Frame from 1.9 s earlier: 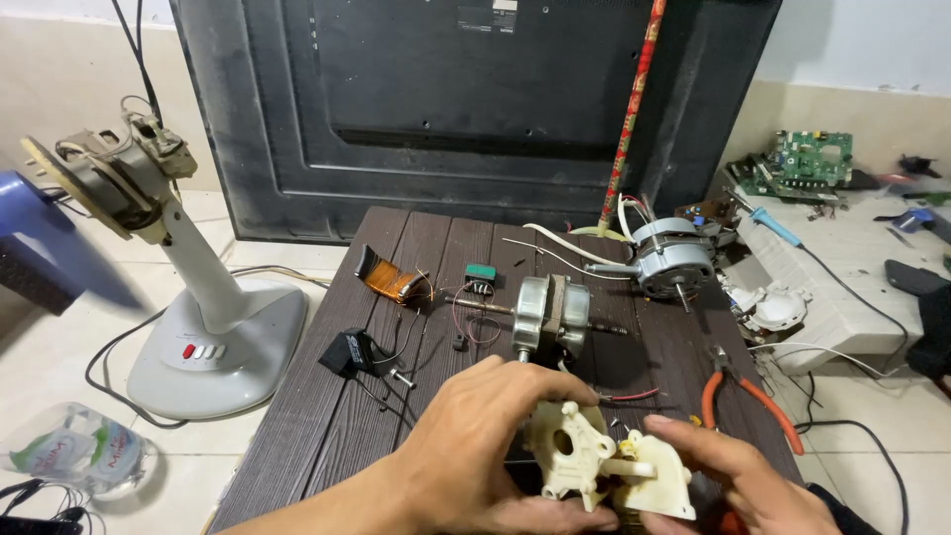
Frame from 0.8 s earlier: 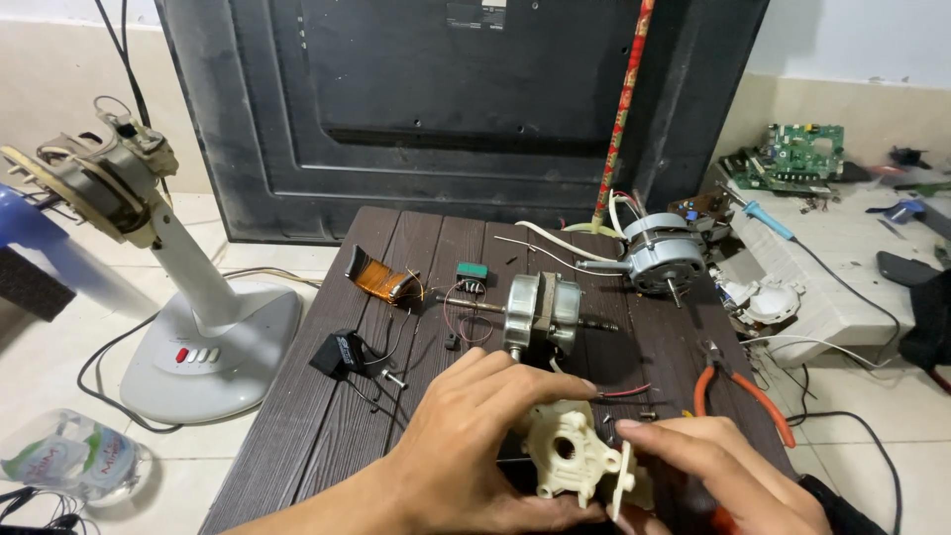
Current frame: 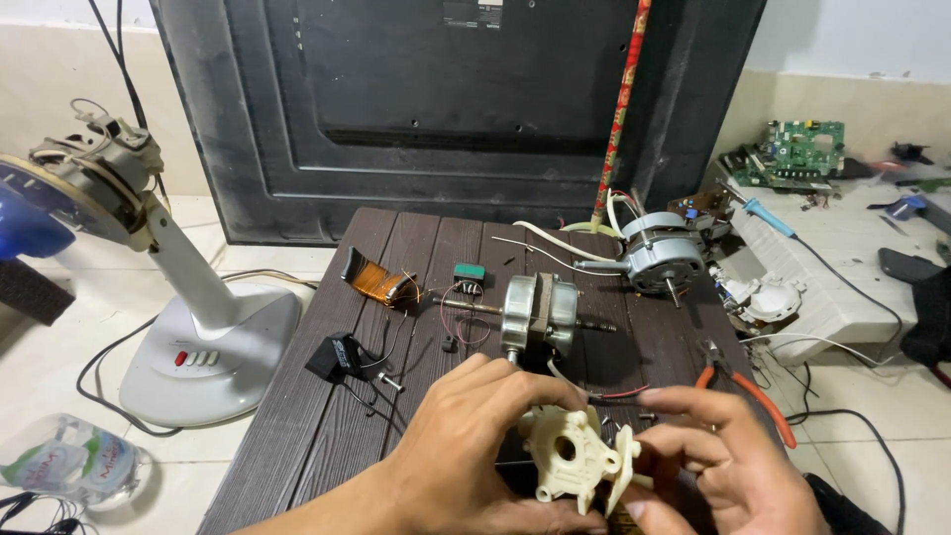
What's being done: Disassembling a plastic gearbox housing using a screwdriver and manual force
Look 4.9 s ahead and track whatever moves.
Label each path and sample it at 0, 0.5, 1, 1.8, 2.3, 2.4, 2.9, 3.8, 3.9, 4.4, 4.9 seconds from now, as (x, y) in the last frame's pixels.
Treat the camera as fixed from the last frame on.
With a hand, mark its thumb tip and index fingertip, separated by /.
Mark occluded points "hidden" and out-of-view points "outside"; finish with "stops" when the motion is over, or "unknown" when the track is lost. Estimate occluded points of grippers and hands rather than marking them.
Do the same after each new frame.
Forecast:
cream plastic gearbox housing: (569, 453) (572, 446) (573, 449) (572, 436) (571, 427) (572, 422) (575, 423) (582, 438) (580, 438) (584, 441) (584, 446)
flat cream gearbox cover: (623, 468) (621, 463) (624, 461) (675, 437) (653, 441) (623, 480) (572, 519) outside stops
white plastic gear shaft: (636, 480) (633, 472) (630, 468) (625, 460) (612, 448) (603, 442) (589, 441) (600, 458) (599, 458) (602, 463) (615, 470)
left hand: (588, 518)/(573, 406) (590, 516)/(576, 397) (593, 516)/(580, 399) (578, 494)/(576, 379) (586, 509)/(570, 366) (584, 503)/(563, 359) (586, 510)/(559, 359) (589, 528)/(568, 376) (588, 532)/(569, 377) outside/(571, 378) (593, 534)/(575, 387)
right hand: (647, 508)/(657, 400) (641, 491)/(641, 463) (644, 495)/(644, 463) (695, 478)/(709, 442) (673, 477)/(669, 445) (652, 504)/(643, 480) (619, 532)/(611, 517) (636, 512)/(618, 472) (641, 503)/(616, 472) (645, 492)/(620, 470) (640, 509)/(637, 491)

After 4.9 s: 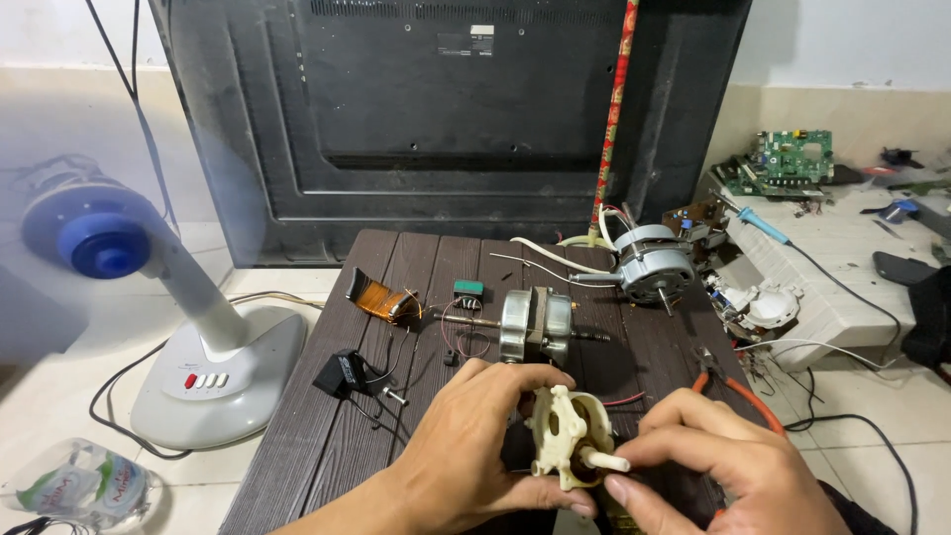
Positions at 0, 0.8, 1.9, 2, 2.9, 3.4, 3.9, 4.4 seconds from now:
cream plastic gearbox housing: (569, 435) (567, 434) (545, 412) (542, 407) (565, 428) (571, 438) (571, 437) (560, 428)
white plastic gear shaft: (600, 459) (601, 456) (549, 435) (543, 430) (575, 455) (583, 467) (584, 462) (574, 458)
red-handled screwdriver: hidden hidden hidden hidden (663, 444) (659, 440) (671, 448) (587, 494)
left hand: (579, 517)/(560, 382) (581, 515)/(558, 378) (531, 449)/(552, 363) (540, 452)/(551, 357) (534, 468)/(569, 382) (546, 478)/(575, 390) (540, 483)/(574, 390) (538, 469)/(557, 377)
right hand: (627, 497)/(623, 480) (624, 498)/(616, 470) (598, 479)/(573, 442) (624, 481)/(603, 465) (691, 503)/(662, 440) (700, 464)/(655, 454) (714, 466)/(678, 456) (632, 519)/(606, 483)

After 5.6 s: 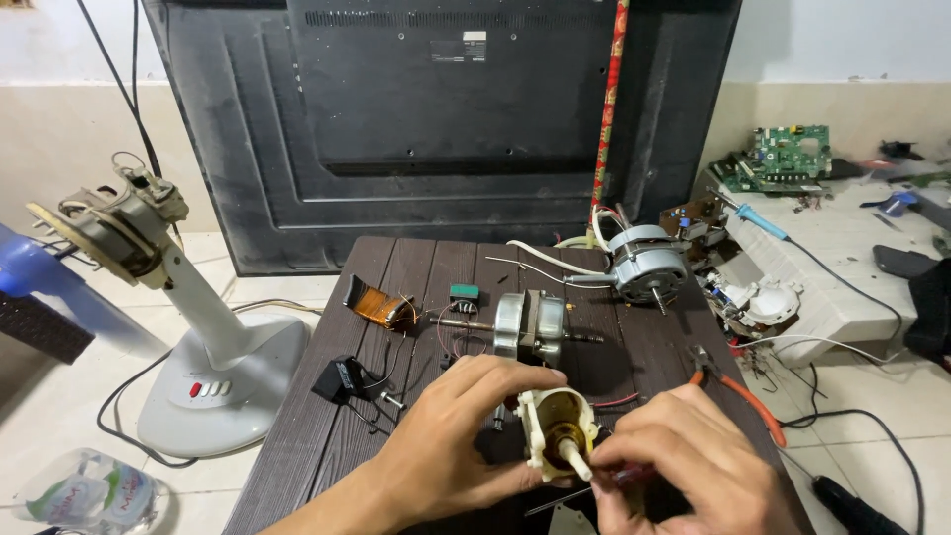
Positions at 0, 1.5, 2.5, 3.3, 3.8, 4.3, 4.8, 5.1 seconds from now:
white plastic gear shaft: (575, 459) (586, 457) (602, 465) (620, 463) (649, 486) (645, 516) (619, 511) (616, 511)
left hand: (542, 473)/(552, 383) (558, 449)/(532, 396) (562, 454)/(540, 407) (546, 458)/(550, 374) (525, 481)/(573, 397) outside/(615, 456) (591, 529)/(590, 487) (588, 522)/(584, 505)
right hand: (611, 480)/(605, 464) (581, 484)/(581, 438) (599, 472)/(595, 449) (619, 483)/(622, 460) (652, 511)/(659, 496) (643, 534)/(647, 514) outside/(613, 497) (608, 532)/(611, 490)

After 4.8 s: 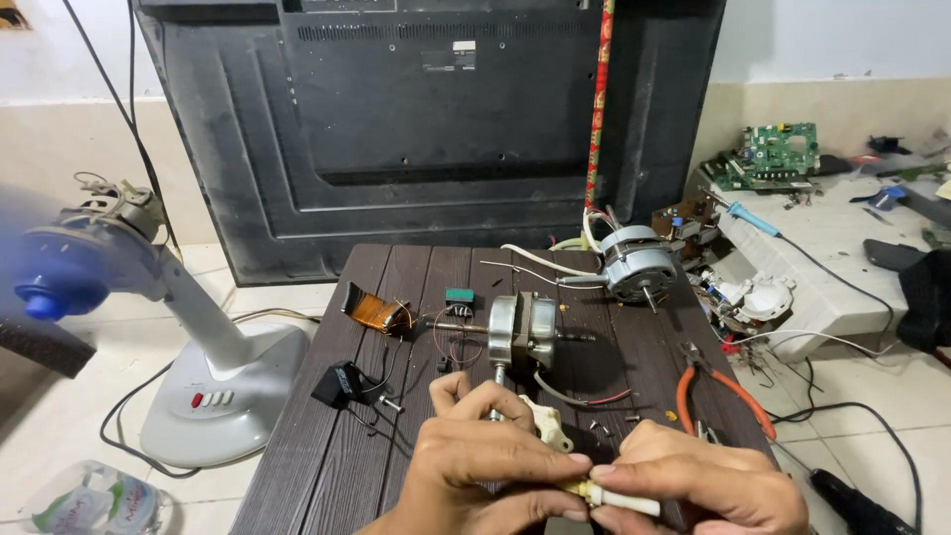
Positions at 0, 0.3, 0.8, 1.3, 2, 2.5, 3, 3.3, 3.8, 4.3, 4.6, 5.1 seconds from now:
flat cream gearbox cover: (566, 517) (566, 517) (566, 517) (566, 517) (557, 530) (639, 424) (624, 430) (628, 425) (632, 427) (629, 432) (626, 432) (623, 422)
white plastic gear shaft: (606, 496) (604, 497) (602, 489) (569, 438) (566, 436) (572, 429) (584, 449) (584, 447) (592, 469) (581, 449) (577, 444) (574, 438)
left hand: (580, 515)/(578, 475) (578, 508)/(573, 492) (576, 500)/(571, 480) (549, 453)/(548, 426) (550, 447)/(550, 424) (548, 439)/(548, 420) (565, 456)/(564, 438) (557, 451)/(556, 435) (569, 477)/(567, 455) (561, 455)/(557, 438) (559, 452)/(554, 436) (556, 448)/(550, 433)
right hand: (609, 525)/(599, 483) (597, 518)/(598, 476) (595, 511)/(601, 463) (618, 530)/(593, 517) outside (671, 483)/(655, 417) (657, 500)/(647, 432) (660, 498)/(652, 429) (662, 498)/(656, 431) (659, 501)/(660, 441) (656, 499)/(660, 438) (663, 484)/(651, 421)

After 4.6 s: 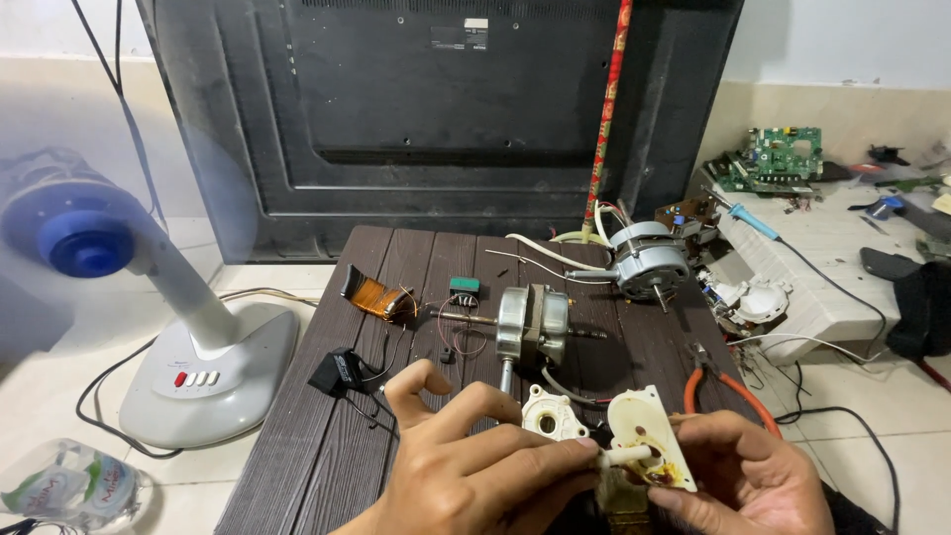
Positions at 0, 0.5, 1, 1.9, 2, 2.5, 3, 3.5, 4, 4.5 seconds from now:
flat cream gearbox cover: (648, 440) (644, 429) (643, 431) (618, 461) (617, 461) (619, 462) (618, 462) (623, 464) (621, 470) (619, 472)
white plastic gear shaft: (612, 456) (610, 450) (605, 445) (609, 475) (609, 476) (613, 477) (615, 481) stops
left hand: (591, 464)/(587, 447) (589, 460)/(584, 443) (584, 454)/(580, 437) (594, 479)/(590, 464) (593, 478)/(590, 463) (592, 479)/(599, 463) (588, 477)/(606, 464) (590, 480)/(604, 460) (594, 488)/(601, 472) (597, 482)/(597, 479)
right hand: (669, 508)/(677, 445) (677, 492)/(666, 427) (683, 486)/(667, 422) (652, 508)/(640, 481) (652, 508)/(641, 477) (649, 501)/(647, 475) (643, 501)/(644, 480) (646, 505)/(648, 481) (661, 512)/(653, 484) (659, 511)/(652, 486)

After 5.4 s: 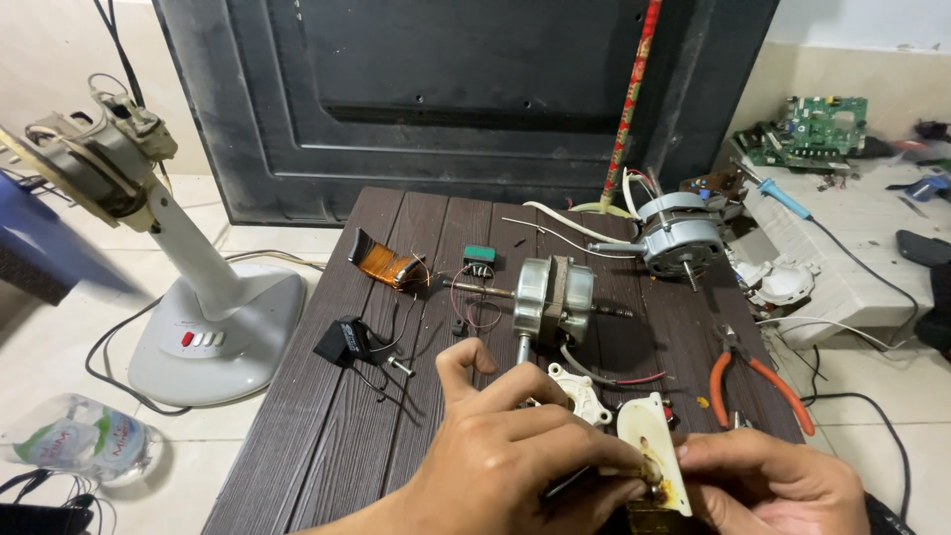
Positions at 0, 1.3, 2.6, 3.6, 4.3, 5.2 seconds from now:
flat cream gearbox cover: (654, 453) (650, 464) (641, 471) (637, 472) (643, 458) (634, 464)
white plastic gear shaft: (642, 473) (646, 479) (627, 484) (632, 487) (635, 474) (627, 465)
left hand: (631, 476)/(627, 465) (627, 493)/(632, 480) (614, 508)/(611, 474) (613, 488)/(619, 480) (608, 471)/(614, 462) (648, 520)/(655, 411)
right hand: (687, 494)/(683, 470) (687, 505)/(683, 475) (673, 517)/(667, 482) (678, 530)/(664, 497) (671, 500)/(669, 477) (681, 505)/(672, 464)

